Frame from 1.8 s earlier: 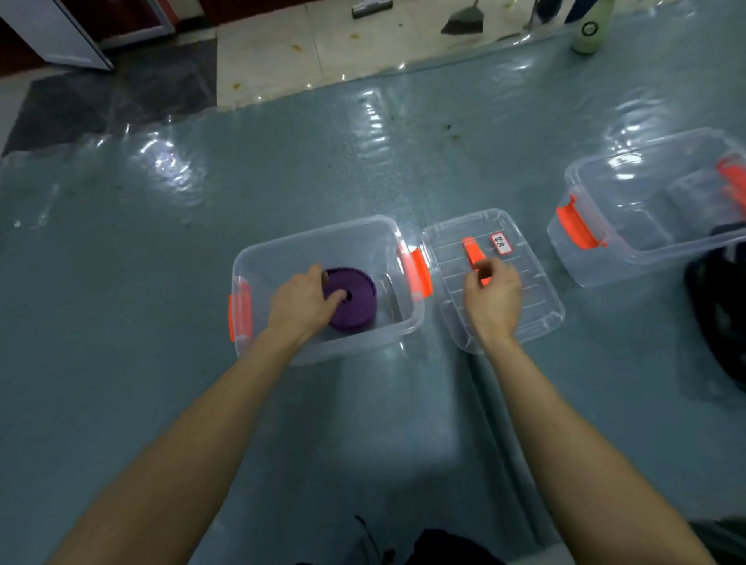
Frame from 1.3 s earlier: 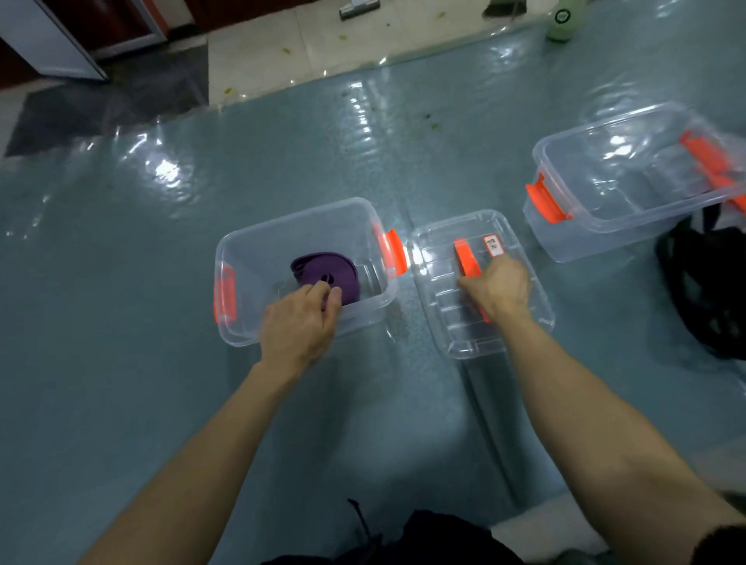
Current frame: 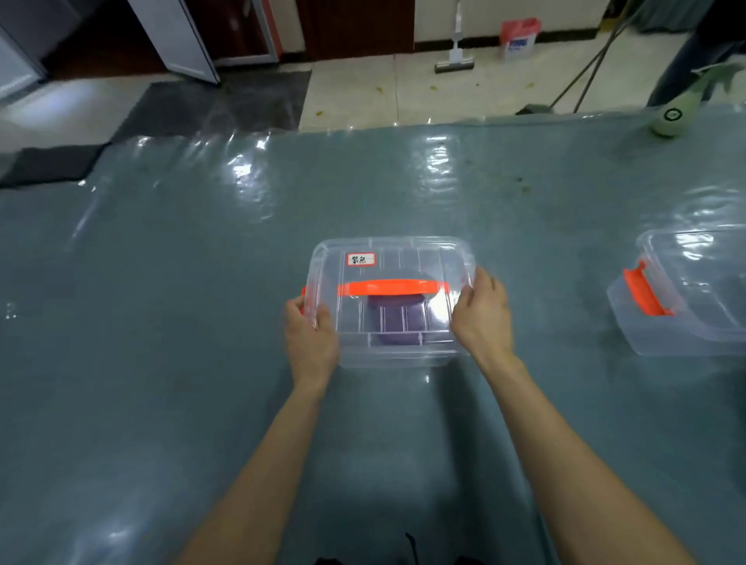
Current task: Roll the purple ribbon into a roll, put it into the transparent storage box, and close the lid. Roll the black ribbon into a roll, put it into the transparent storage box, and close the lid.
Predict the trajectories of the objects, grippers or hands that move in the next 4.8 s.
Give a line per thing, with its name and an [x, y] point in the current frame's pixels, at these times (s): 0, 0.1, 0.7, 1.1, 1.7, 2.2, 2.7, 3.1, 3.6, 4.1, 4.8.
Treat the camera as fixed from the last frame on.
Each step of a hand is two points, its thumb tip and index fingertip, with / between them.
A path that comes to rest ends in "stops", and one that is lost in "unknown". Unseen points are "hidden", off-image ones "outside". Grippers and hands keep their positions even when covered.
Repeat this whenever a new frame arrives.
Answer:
clear lid with orange handle: [390, 291] [390, 291] [389, 297] [386, 294] [356, 284] stops
left hand: [318, 305]/[310, 302] [317, 307]/[305, 298] [321, 316]/[304, 300] [324, 319]/[311, 304] [576, 434]/[576, 402] [655, 465]/[638, 421] [688, 470]/[664, 427] outside outside outside outside
right hand: [472, 293]/[476, 276] [471, 292]/[478, 272] [468, 303]/[480, 275] [465, 300]/[467, 283] [691, 474]/[684, 462] outside outside outside outside outside outside

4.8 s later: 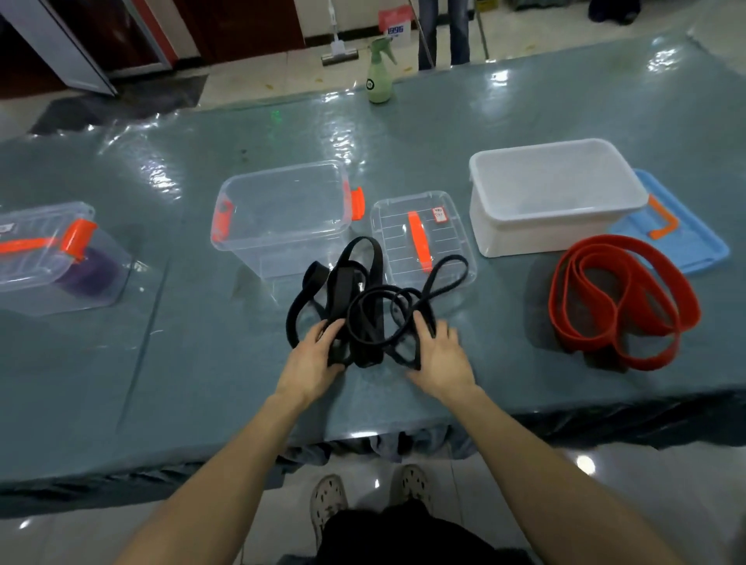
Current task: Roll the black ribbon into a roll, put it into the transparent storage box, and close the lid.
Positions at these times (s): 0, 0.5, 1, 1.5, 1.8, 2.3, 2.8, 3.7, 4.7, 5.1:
narrow black ribbon: [402, 312] [410, 306] [446, 195] [251, 205] [150, 212] [162, 321] [157, 319] [145, 312] [146, 318] [112, 307]
wide black ribbon: [340, 303] [346, 299] [368, 295] [326, 308] stops
left hand: [342, 366]/[340, 317] [362, 361]/[356, 321] [406, 339]/[407, 300] [189, 229]/[149, 167] [18, 221]/[25, 217] outside outside outside outside outside
right hand: [407, 372]/[423, 313] [420, 341]/[421, 314] [465, 208]/[468, 192] [193, 156]/[185, 152] [73, 214]/[124, 149] [184, 257]/[178, 233] [30, 263]/[37, 217] [65, 319]/[56, 325] [39, 253]/[45, 257] outside

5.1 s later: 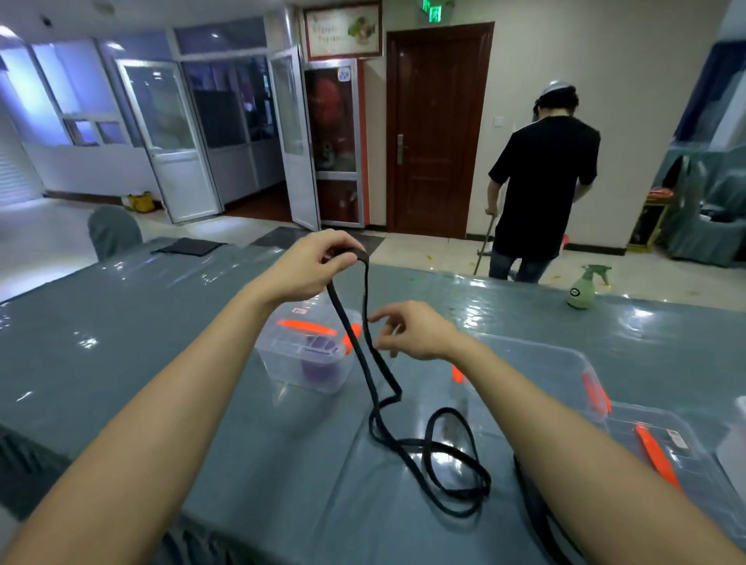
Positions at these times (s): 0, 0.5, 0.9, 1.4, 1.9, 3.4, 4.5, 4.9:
narrow black ribbon: [396, 408] [406, 234] [447, 162] [442, 155] [440, 364] [458, 443] [447, 410] [456, 401]
left hand: [352, 257]/[360, 257] [412, 72]/[429, 65] outside [446, 60]/[472, 51] [425, 345]/[436, 336] [455, 429]/[459, 426] [438, 410]/[444, 401] [444, 407]/[449, 396]
right hand: [375, 340]/[372, 321] [431, 140]/[432, 130] [454, 21]/[446, 36] outside [477, 365]/[464, 372] [480, 459]/[466, 443] [463, 421]/[471, 409] [462, 417]/[475, 404]

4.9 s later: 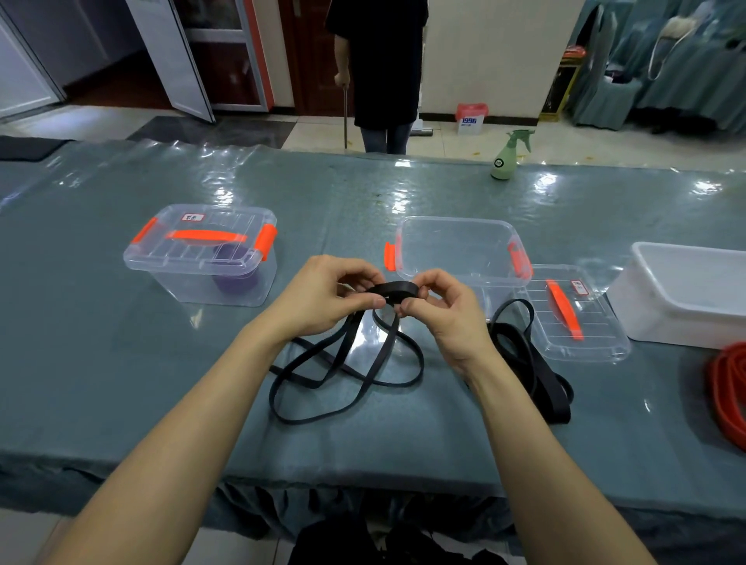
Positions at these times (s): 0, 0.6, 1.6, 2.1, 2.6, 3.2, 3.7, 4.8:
narrow black ribbon: [390, 294] [385, 285] [398, 276] [406, 269] [404, 290] [389, 269] [385, 267] [436, 287]
left hand: [378, 302]/[382, 290] [375, 290]/[380, 278] [382, 301]/[382, 279] [398, 288]/[397, 269] [393, 300]/[408, 282] [387, 280]/[387, 259] [368, 284]/[371, 264] [425, 300]/[433, 278]
right hand: [398, 310]/[410, 293] [385, 306]/[393, 290] [400, 290]/[403, 278] [398, 281]/[395, 271] [411, 301]/[414, 288] [394, 286]/[399, 272] [400, 278]/[403, 271] [447, 293]/[455, 291]

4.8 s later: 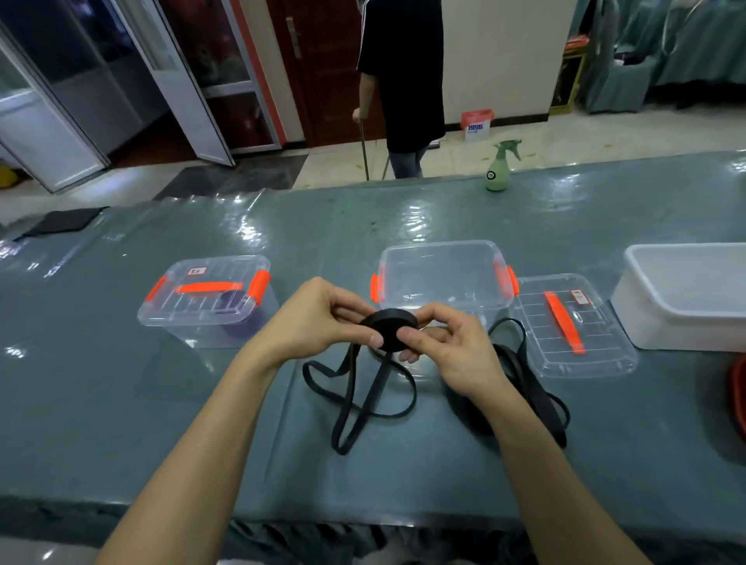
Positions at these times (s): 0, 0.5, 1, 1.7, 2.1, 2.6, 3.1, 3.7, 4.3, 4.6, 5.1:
narrow black ribbon: [389, 328] [389, 358] [378, 331] [307, 305] [327, 329] [391, 320] [395, 330] [386, 336] [402, 290] [401, 288] [380, 326]
left hand: [378, 343]/[384, 321] [385, 367]/[384, 354] [369, 337]/[370, 325] [289, 307]/[294, 296] [317, 335]/[319, 322] [375, 334]/[380, 312] [383, 342]/[392, 323] [382, 339]/[379, 323] [385, 291]/[385, 276] [381, 288]/[382, 271] [377, 315]/[378, 310]
right hand: [401, 333]/[409, 331] [395, 370]/[401, 361] [382, 345]/[385, 325] [319, 311]/[319, 309] [326, 342]/[338, 314] [405, 326]/[408, 322] [400, 336]/[400, 322] [388, 346]/[391, 340] [407, 301]/[401, 290] [410, 297]/[404, 289] [390, 325]/[393, 310]

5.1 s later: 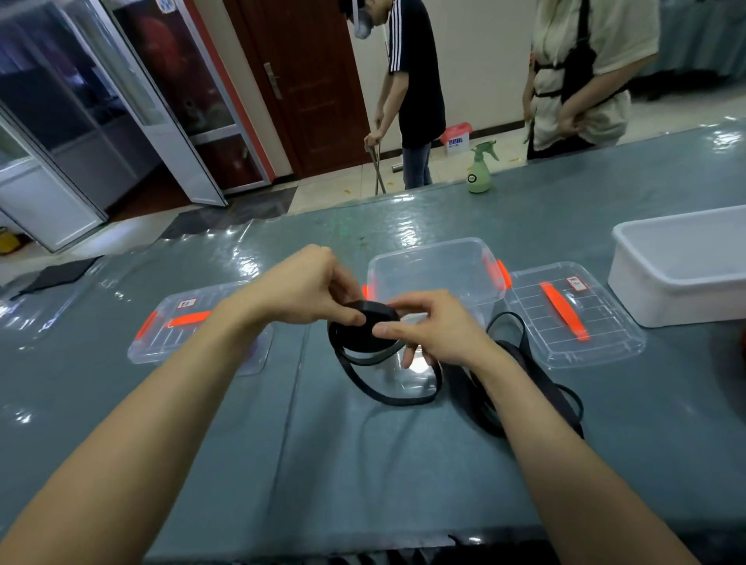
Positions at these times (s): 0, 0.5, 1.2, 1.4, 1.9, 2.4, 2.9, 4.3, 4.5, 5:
narrow black ribbon: [365, 327] [384, 316] [384, 304] [362, 322] [359, 328] [387, 280] [357, 360] [366, 306] [352, 348] [362, 349]
left hand: [361, 317]/[361, 311] [378, 312]/[382, 304] [368, 305]/[370, 290] [352, 318]/[347, 311] [352, 324]/[352, 308] [360, 301]/[362, 285] [342, 348]/[344, 336] [345, 306]/[340, 291] [345, 340]/[346, 327] [350, 345]/[353, 330]
right hand: [375, 325]/[377, 310] [387, 320]/[389, 312] [390, 307]/[387, 306] [373, 337]/[373, 310] [355, 335]/[364, 328] [391, 289]/[382, 293] [357, 361]/[363, 351] [380, 323]/[378, 304] [355, 348]/[359, 321] [366, 352]/[371, 345]

